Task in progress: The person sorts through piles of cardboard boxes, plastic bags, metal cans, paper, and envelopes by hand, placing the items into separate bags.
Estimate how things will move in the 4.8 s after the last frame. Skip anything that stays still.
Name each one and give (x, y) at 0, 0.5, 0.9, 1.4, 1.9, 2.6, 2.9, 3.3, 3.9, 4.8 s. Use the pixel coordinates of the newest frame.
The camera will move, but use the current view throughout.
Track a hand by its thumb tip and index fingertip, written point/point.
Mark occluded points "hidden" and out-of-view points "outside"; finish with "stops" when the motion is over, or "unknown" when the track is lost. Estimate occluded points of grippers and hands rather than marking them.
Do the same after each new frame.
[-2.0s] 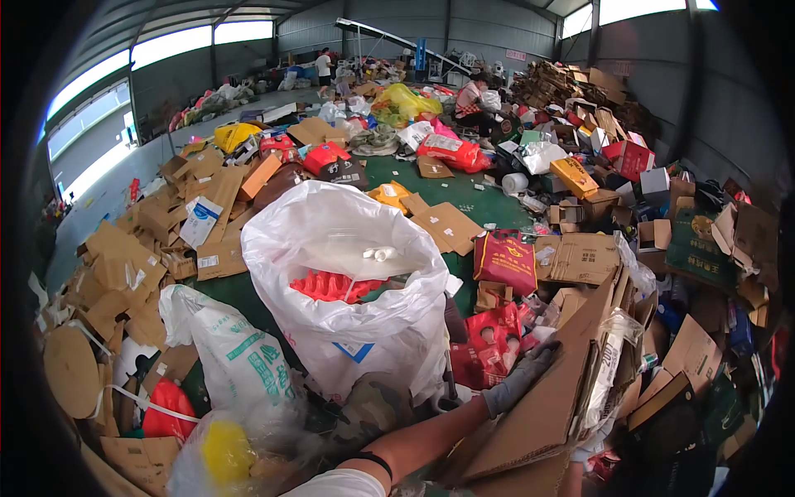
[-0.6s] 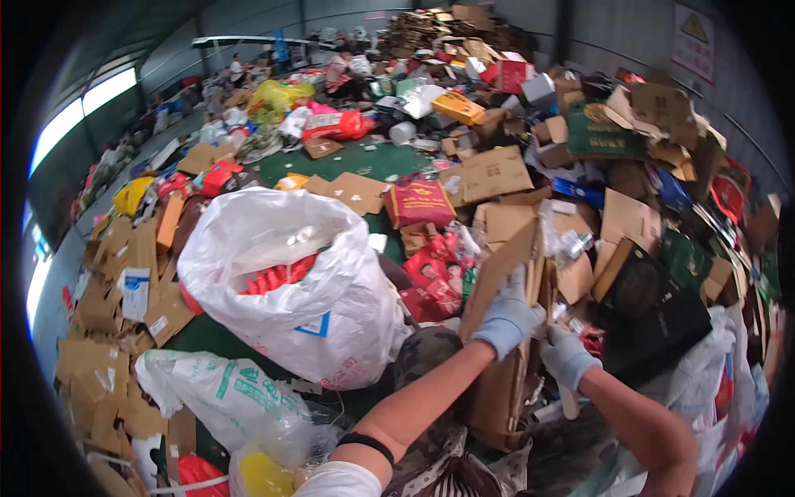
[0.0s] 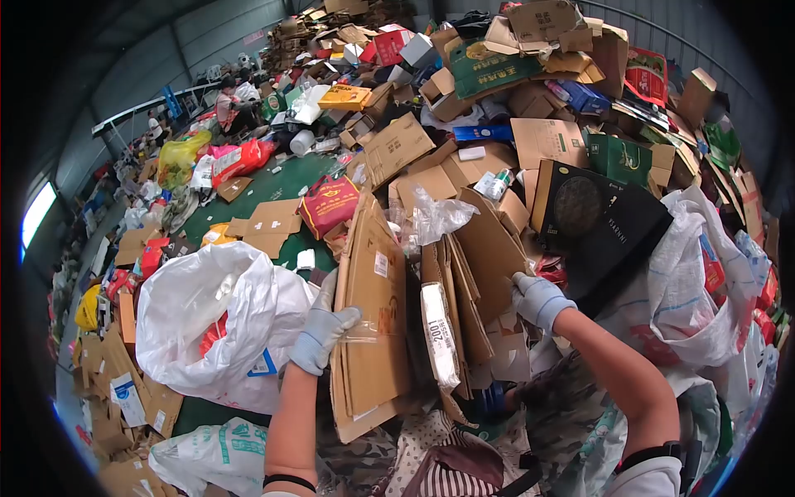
bundle of flattened brown cardboard: (370, 317) (414, 336) (437, 326) (399, 323) (398, 313) (298, 340) (124, 384) hidden hidden hidden
flattened taped box with white 2001 label: (437, 323) (471, 316) (509, 349) (486, 349) (464, 349) (464, 349) (464, 349) (464, 349) (476, 341) (447, 299)
flattened SF Express box: (466, 304) (506, 316) hidden hidden hidden hidden hidden hidden hidden (474, 318)
plain brown flattened cardboard: (491, 255) (523, 253) hidden hidden hidden (564, 296) stops
knife with cream handle: (545, 318) (569, 295) (494, 207) (457, 224) (463, 319) (464, 422) (482, 404) (507, 378) (544, 332) (399, 293)
left hand: (358, 309)/(344, 268) (415, 366)/(386, 315) (451, 408)/(437, 354) (414, 400)/(400, 355) (401, 408)/(379, 361) (274, 338)/(267, 315) (90, 395)/(89, 375) unknown
right hand: (512, 288)/(516, 287) (548, 256)/(546, 263) (498, 205)/(501, 207) (460, 226)/(465, 228) (448, 255)/(456, 255) (444, 396)/(442, 401) (436, 408)/(438, 415) (426, 398)/(424, 398) (529, 338)/(540, 327) (420, 336)/(452, 294)

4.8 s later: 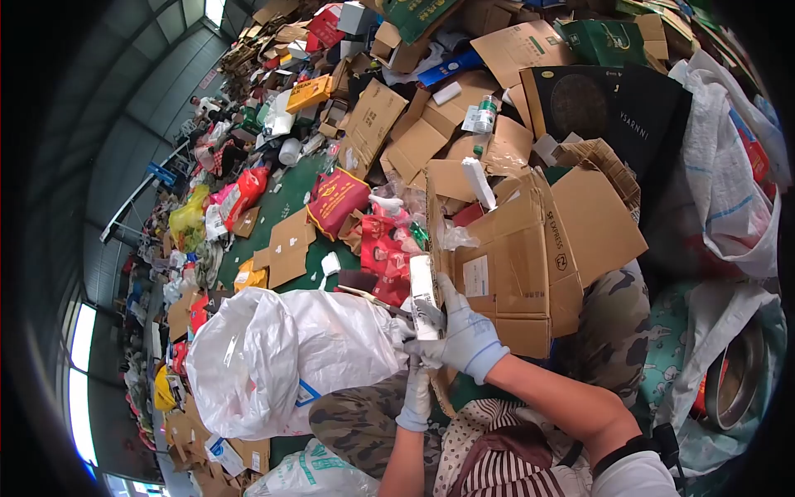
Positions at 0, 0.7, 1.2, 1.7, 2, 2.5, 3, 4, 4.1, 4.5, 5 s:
flattened taped box with white 2001 label: (435, 292) (391, 295) (200, 335) hidden hidden hidden hidden hidden hidden hidden hidden
flattened SF Express box: (509, 263) (509, 263) (509, 263) (509, 263) (504, 272) (461, 266) (304, 328) hidden hidden hidden hidden
plain brown flattened cardboard: (596, 224) (596, 224) (596, 224) (596, 224) (596, 224) (596, 224) (596, 224) (529, 249) (506, 256) (415, 253) (237, 393)
flattened red and cream carton: hidden hidden hidden hidden hidden (469, 301) (469, 301) (466, 273) (457, 269) (492, 318) (417, 277)
small flattened box with yellow tape: hidden hidden (512, 343) (512, 343) (512, 343) (512, 343) (512, 343) (483, 312) (471, 327) (452, 322) (433, 317)
knife with cream handle: (379, 302) (473, 363) (505, 316) (522, 197) (504, 248) (465, 249) (529, 237) (496, 233) (492, 233) (474, 231) (533, 256)
left hand: (433, 363)/(426, 342) (388, 362)/(376, 361) (156, 420)/(154, 413) (195, 485)/(194, 472) (526, 362)/(481, 327) (482, 329)/(449, 320) (225, 394)/(226, 383) (519, 358)/(472, 332) (527, 347)/(478, 325) (448, 309)/(438, 309) (202, 443)/(202, 429)
right hand: (415, 344)/(444, 279) (431, 324)/(444, 296) (495, 272)/(497, 261) (506, 217)/(517, 207) (496, 256)/(510, 253) (457, 261)/(464, 264) (501, 182)/(500, 192) (557, 245)/(560, 249) (525, 264)/(533, 269) (458, 245)/(471, 264) (494, 206)/(499, 225)

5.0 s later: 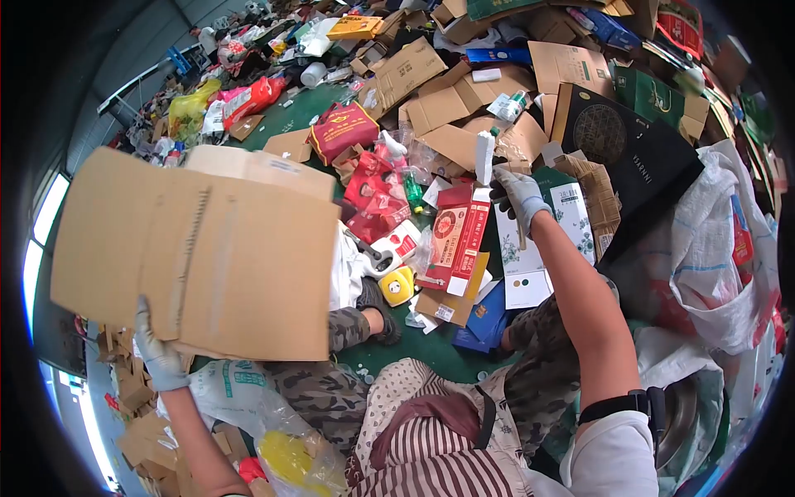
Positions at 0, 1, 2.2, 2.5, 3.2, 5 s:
flattened green and white milk carton: (547, 236) (453, 214) (424, 243) (417, 252) (394, 266) (211, 154)
torn brown cardboard with shipping label: (594, 193) (457, 183) (482, 247) (466, 235) (449, 289) (174, 140)
knife with cream handle: (518, 224) hidden (566, 321) (564, 348) hidden hidden
left hand: (141, 305)/(145, 291) (470, 309)/(434, 263) (418, 268)/(381, 252) (409, 278)/(383, 267) (388, 291)/(371, 283) (327, 95)/(322, 108)
right hand: (500, 168)/(498, 186) (473, 249)/(483, 243) (555, 261)/(538, 265) (549, 279)/(529, 284) (494, 305)/(498, 312) (451, 221)/(453, 217)

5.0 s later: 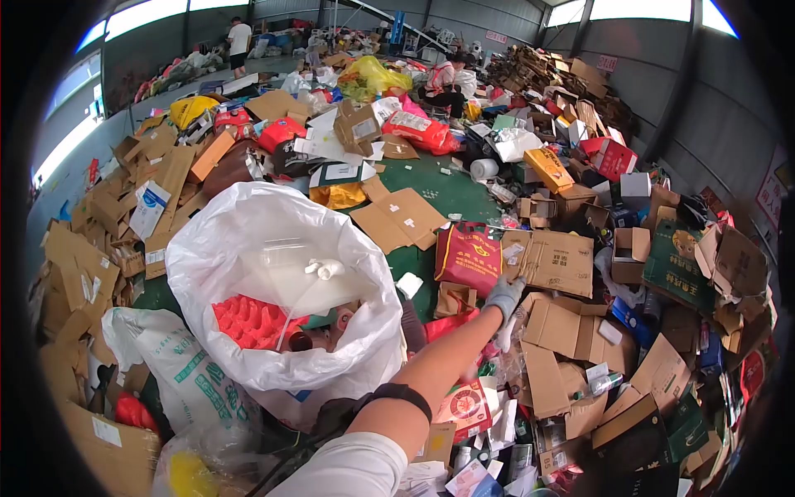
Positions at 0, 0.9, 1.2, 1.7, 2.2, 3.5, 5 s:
small flattened box with yellow tape: (432, 445) (432, 445) (430, 458) (451, 447) hidden hidden hidden
knife with cream handle: hidden outside outside (577, 482) outside outside hidden
left hand: (524, 279)/(505, 274) (432, 451)/(433, 425) (423, 463)/(421, 446) (435, 454)/(431, 441) (133, 385)/(141, 359) (406, 469)/(404, 454) (397, 483)/(396, 476)
right hand: (516, 496)/(517, 489) (594, 495)/(596, 488) (583, 488)/(583, 481) (568, 486)/(568, 480) outside outside outside

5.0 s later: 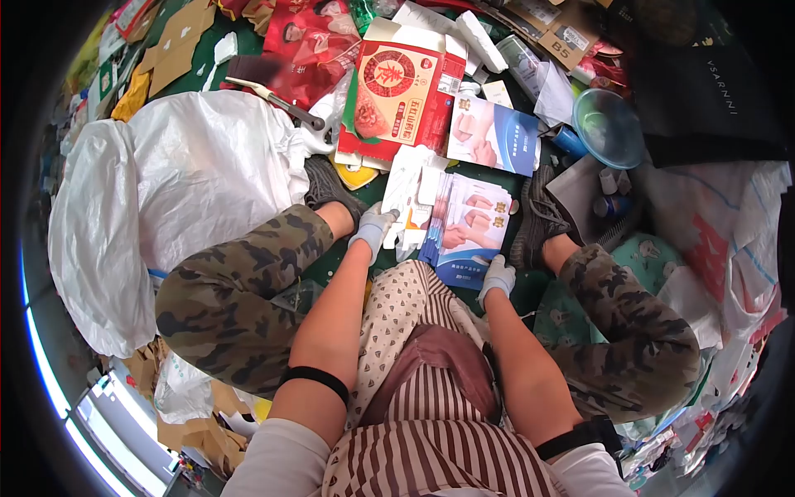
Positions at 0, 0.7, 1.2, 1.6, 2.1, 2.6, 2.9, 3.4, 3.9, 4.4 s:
stack of blue and pink brochures: (470, 230) (454, 220) (458, 223) (460, 218) (460, 219) (460, 226) (428, 236) (284, 124) (259, 120) (274, 133)
small flattened white cartons: (410, 196) (408, 192) (412, 189) (410, 187) (412, 187) (406, 195) (369, 187) hidden hidden hidden
knife with cream handle: hidden hidden hidden hidden (486, 265) (500, 291) (490, 315) (607, 488) (521, 421) (586, 473)
left hand: (399, 212)/(395, 203) (399, 205)/(393, 202) (406, 208)/(401, 208) (404, 206)/(401, 206) (408, 206)/(399, 206) (398, 205)/(409, 203) (397, 261)/(402, 237) (222, 164)/(242, 134) (208, 146)/(223, 144) (217, 165)/(227, 160)
right hand: (500, 255)/(502, 265) (477, 230)/(482, 238) (474, 235)/(496, 240) (472, 231)/(476, 240) (477, 227)/(476, 229) (490, 256)/(485, 252) (489, 298)/(474, 283) (616, 492)/(624, 463) (531, 406)/(535, 402) (619, 458)/(621, 442)

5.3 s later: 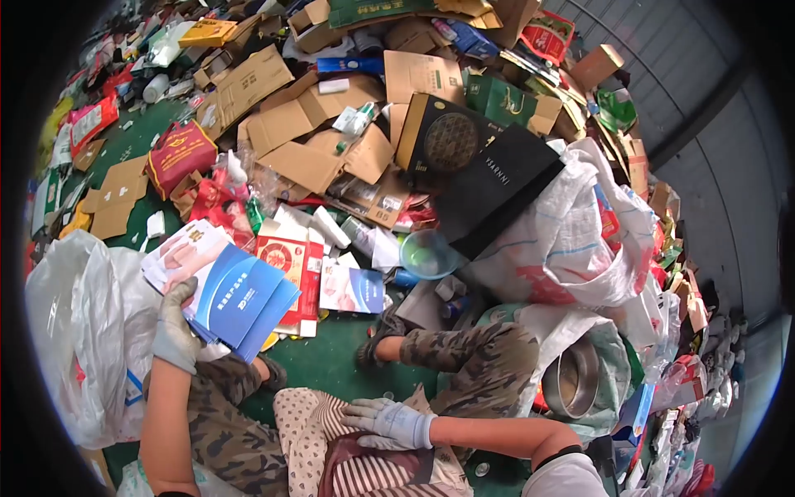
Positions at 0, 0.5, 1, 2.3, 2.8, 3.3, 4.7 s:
stack of blue and pink brochures: (224, 288) (208, 286) (219, 292) (364, 443) (261, 376) hidden hidden
black paper shopping bag: (499, 189) (492, 181) (479, 189) (328, 438) (382, 410) (336, 401) (352, 374)
left hand: (193, 278)/(196, 276) (189, 283)/(187, 279) (201, 287)/(205, 286) (310, 435)/(346, 406) (297, 448)/(297, 427) (346, 426)/(359, 403) (288, 348)/(275, 350)
right hand: (364, 439)/(348, 419) (532, 148)/(557, 126) (510, 172)/(517, 165) (360, 454)/(338, 435) (372, 477)/(358, 466) (384, 472)/(366, 459) (380, 414)/(376, 407)

